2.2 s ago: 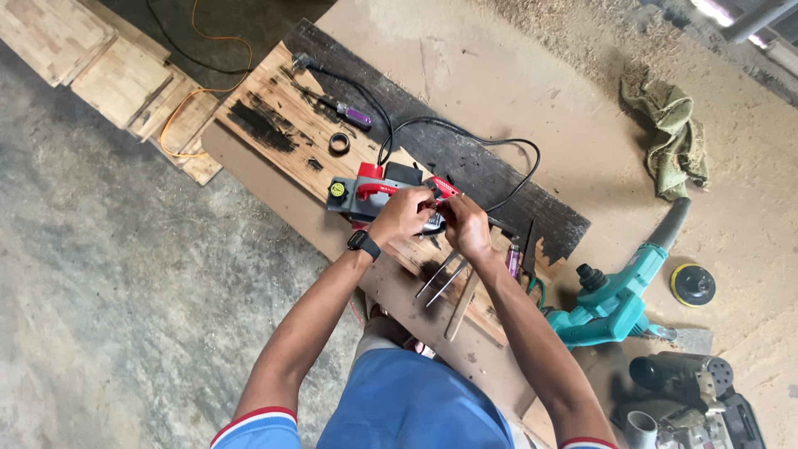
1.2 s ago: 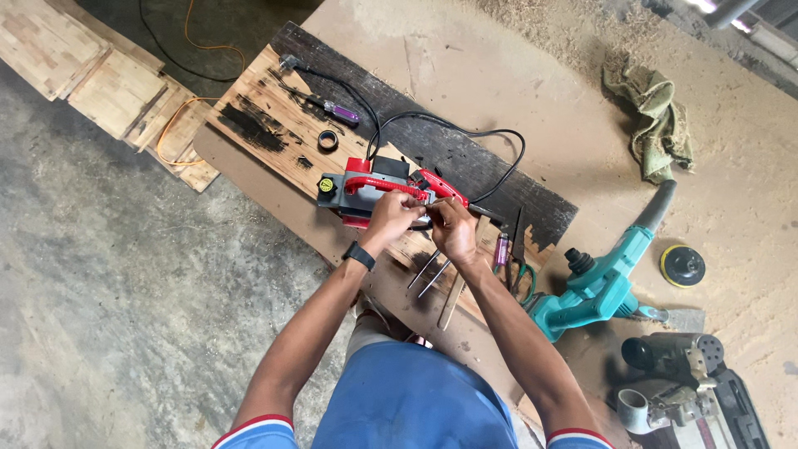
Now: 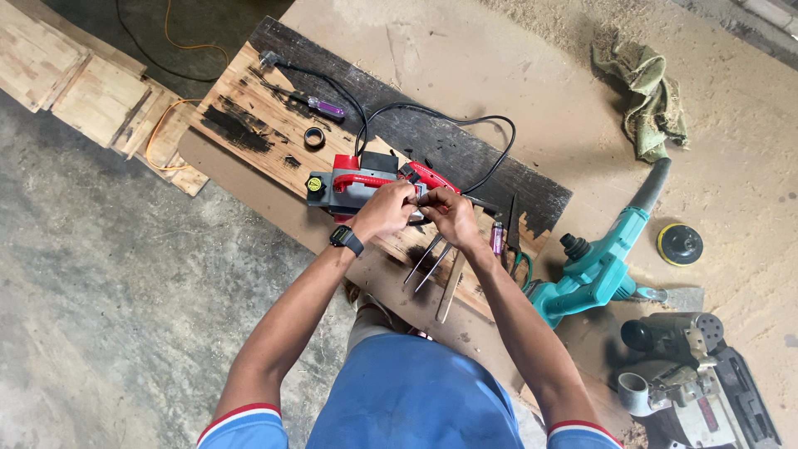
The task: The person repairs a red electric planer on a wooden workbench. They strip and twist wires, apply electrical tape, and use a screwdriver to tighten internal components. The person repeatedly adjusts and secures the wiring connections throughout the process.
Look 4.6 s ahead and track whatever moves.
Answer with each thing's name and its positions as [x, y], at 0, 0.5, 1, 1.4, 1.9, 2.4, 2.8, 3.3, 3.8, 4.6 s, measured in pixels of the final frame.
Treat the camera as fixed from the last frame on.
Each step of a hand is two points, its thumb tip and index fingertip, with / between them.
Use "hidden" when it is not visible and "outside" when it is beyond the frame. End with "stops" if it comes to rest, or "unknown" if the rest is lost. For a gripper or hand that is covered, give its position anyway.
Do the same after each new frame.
thin black planer lead wires: [420, 212] [420, 212] [419, 210] [417, 212] [420, 213] [419, 213] [415, 215] [412, 211] [412, 211] [399, 225]
left hand: [410, 210]/[408, 208] [411, 202]/[412, 200] [413, 200]/[407, 200] [414, 196]/[412, 197] [418, 207]/[414, 202] [426, 194]/[423, 196] [369, 144]/[373, 142] [312, 156]/[320, 143] [369, 186]/[374, 173] [395, 212]/[397, 224]
right hand: [420, 211]/[416, 201] [422, 207]/[419, 202] [416, 206]/[418, 190] [416, 208]/[422, 193] [420, 207]/[430, 186] [422, 206]/[431, 185] [424, 213]/[441, 197] [414, 263]/[459, 254] [425, 227]/[446, 213] [401, 223]/[396, 229]

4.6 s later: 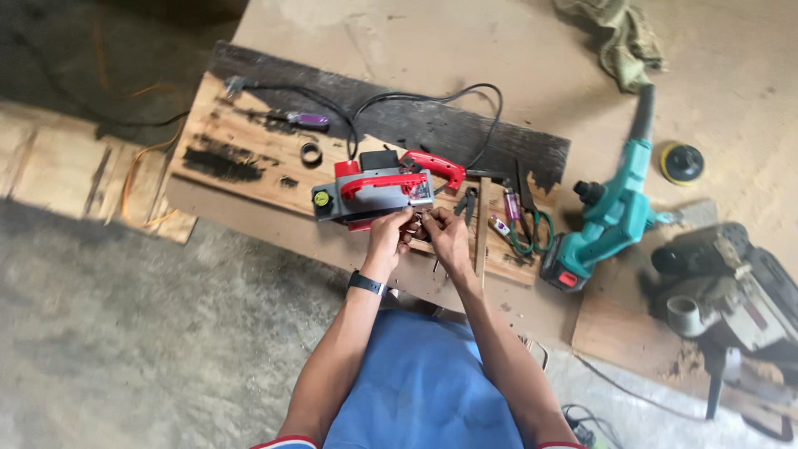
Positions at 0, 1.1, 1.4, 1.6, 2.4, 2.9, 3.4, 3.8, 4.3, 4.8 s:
black electrical tape roll: [311, 155] [311, 155] [311, 155] [311, 155] [311, 155] [311, 155] [311, 145] [411, 264] [439, 248] [432, 245]
left hand: [411, 208]/[415, 218] [410, 214]/[408, 220] [403, 213]/[406, 217] [407, 213]/[408, 218] [406, 206]/[406, 213] [327, 172]/[331, 173] [315, 160]/[317, 158] [405, 259]/[410, 255] [412, 211]/[417, 202] [414, 211]/[417, 211]
right hand: [423, 216]/[420, 224] [415, 225]/[410, 222] [411, 225]/[408, 220] [414, 221]/[412, 217] [414, 215]/[413, 211] [423, 218]/[430, 204] [461, 244]/[469, 228] [425, 259]/[415, 253] [425, 224]/[426, 219] [422, 215]/[421, 220]

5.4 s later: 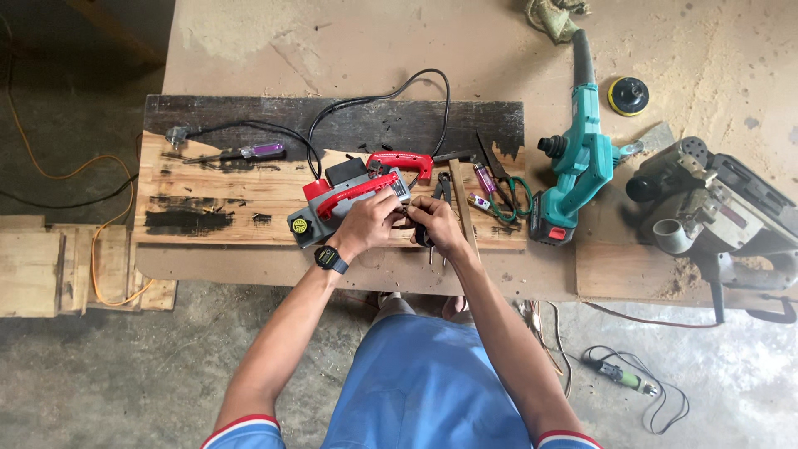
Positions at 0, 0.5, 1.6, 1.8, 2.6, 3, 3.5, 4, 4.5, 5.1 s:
black electrical tape roll: [423, 234] [436, 219] [431, 225] [422, 220] [428, 220] [432, 242] [433, 232] [433, 243] [443, 254] [434, 248]
thin black planer lead wires: [405, 212] [423, 200] stops
left hand: [400, 215]/[397, 213] [416, 192]/[412, 192] [413, 196]/[414, 190] [415, 198]/[419, 194] [409, 194]/[415, 179] [422, 230]/[420, 227] [416, 223]/[417, 228] [423, 235]/[424, 240] [422, 233]/[420, 236] [420, 194]/[416, 194]
right hand: [407, 209]/[406, 213] [430, 189]/[428, 194] [446, 215]/[422, 213] [428, 217]/[417, 214] [417, 219]/[419, 215] [420, 248]/[425, 239] [436, 243]/[433, 243] [446, 252]/[441, 255] [433, 244]/[435, 247] [436, 241]/[433, 242]

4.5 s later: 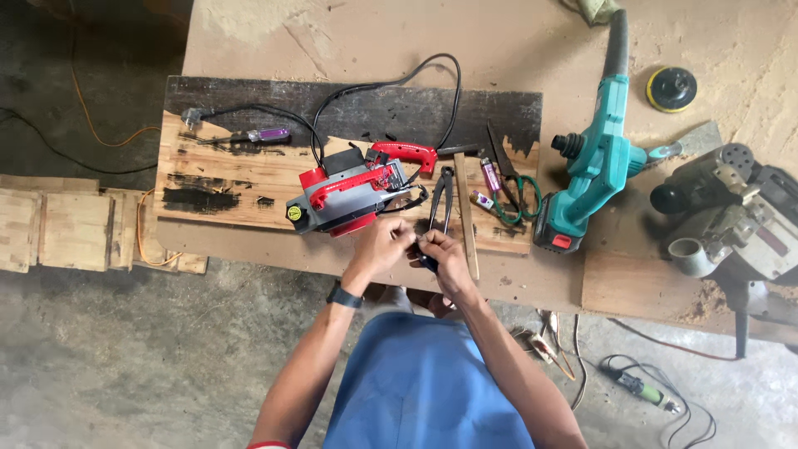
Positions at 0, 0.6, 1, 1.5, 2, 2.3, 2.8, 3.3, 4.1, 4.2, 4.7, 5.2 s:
black electrical tape roll: [426, 258] [421, 250] [417, 250] [417, 231] [413, 228] [414, 218] [412, 214] [412, 212] [411, 224] [410, 223] [411, 227] [404, 221]
left hand: [407, 235]/[405, 237] [410, 193]/[406, 193] [418, 194]/[411, 193] [404, 196]/[404, 195] [399, 194]/[401, 195] [405, 200]/[403, 195] [401, 197]/[402, 194] [397, 196]/[404, 193] [395, 203]/[399, 195] [393, 204]/[398, 196] [398, 212]/[401, 205] [402, 217]/[401, 207]
right hand: [419, 246]/[420, 249] [425, 242]/[422, 243] [419, 244]/[417, 245] [417, 225]/[415, 225] [411, 220]/[410, 219] [412, 211]/[410, 211] [411, 202]/[406, 204] [414, 200]/[410, 199] [416, 205]/[412, 204] [416, 206]/[411, 203] [423, 213]/[414, 210] [398, 220]/[399, 211]

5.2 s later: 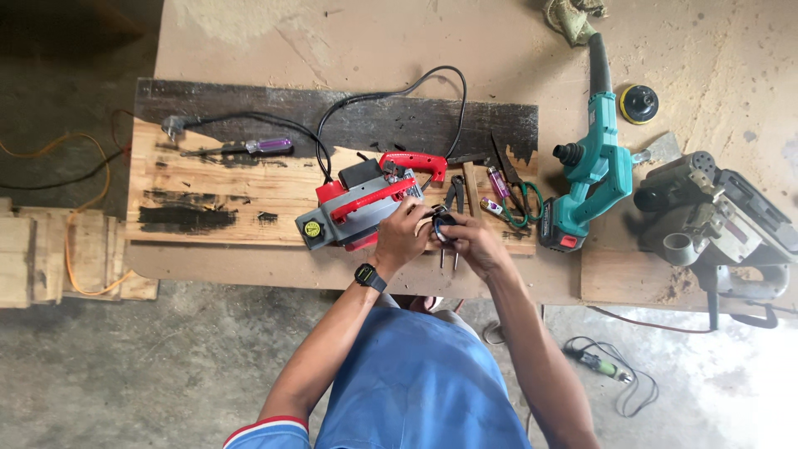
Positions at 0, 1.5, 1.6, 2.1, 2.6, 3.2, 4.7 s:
black electrical tape roll: [443, 228] [432, 195] [431, 195] hidden hidden hidden [429, 235]
thin black planer lead wires: [434, 212] [423, 213] [420, 212] [417, 212] [410, 213] [413, 225] [418, 215]
left hand: [431, 224]/[432, 214] [429, 216]/[430, 212] [429, 221]/[429, 215] [429, 215]/[426, 213] [426, 215]/[410, 218] [427, 220]/[416, 225] [424, 220]/[419, 213]
right hand: [439, 228]/[434, 219] [419, 190]/[442, 202] [417, 188]/[438, 199] [410, 181]/[437, 187] [405, 188]/[431, 193] [405, 201]/[425, 191] [432, 238]/[430, 238]

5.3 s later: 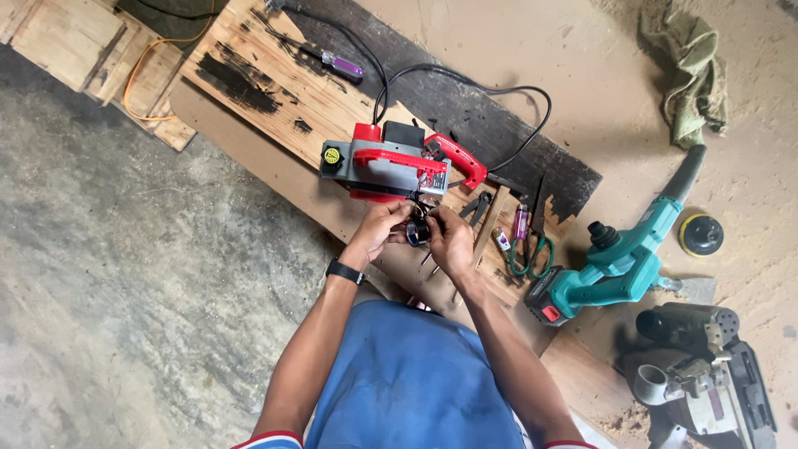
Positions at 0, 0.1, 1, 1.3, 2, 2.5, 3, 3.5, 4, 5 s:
black electrical tape roll: [418, 231] [416, 227] [434, 195] [436, 192] [437, 187] [439, 185] [444, 186] [451, 201] [452, 203] [463, 193]
thin black planer lead wires: [420, 203] [421, 203] [424, 210] [428, 211] [430, 209] [434, 206] [437, 200] [436, 193] [436, 195] [450, 202]
left hand: [413, 207]/[415, 208] [417, 213]/[418, 208] [408, 195]/[421, 205] [423, 216]/[425, 208] [435, 206]/[434, 205] [437, 198]/[435, 201] [443, 198]/[444, 200] [438, 205]/[443, 202] [437, 210]/[441, 204] [449, 208]/[452, 206]
right hand: [428, 219]/[427, 217] [425, 219]/[425, 217] [435, 218]/[436, 209] [435, 223]/[447, 196] [432, 193]/[440, 191] [437, 198]/[440, 190] [439, 199]/[442, 190] [449, 206]/[448, 204] [453, 213]/[450, 209] [457, 196]/[454, 192]

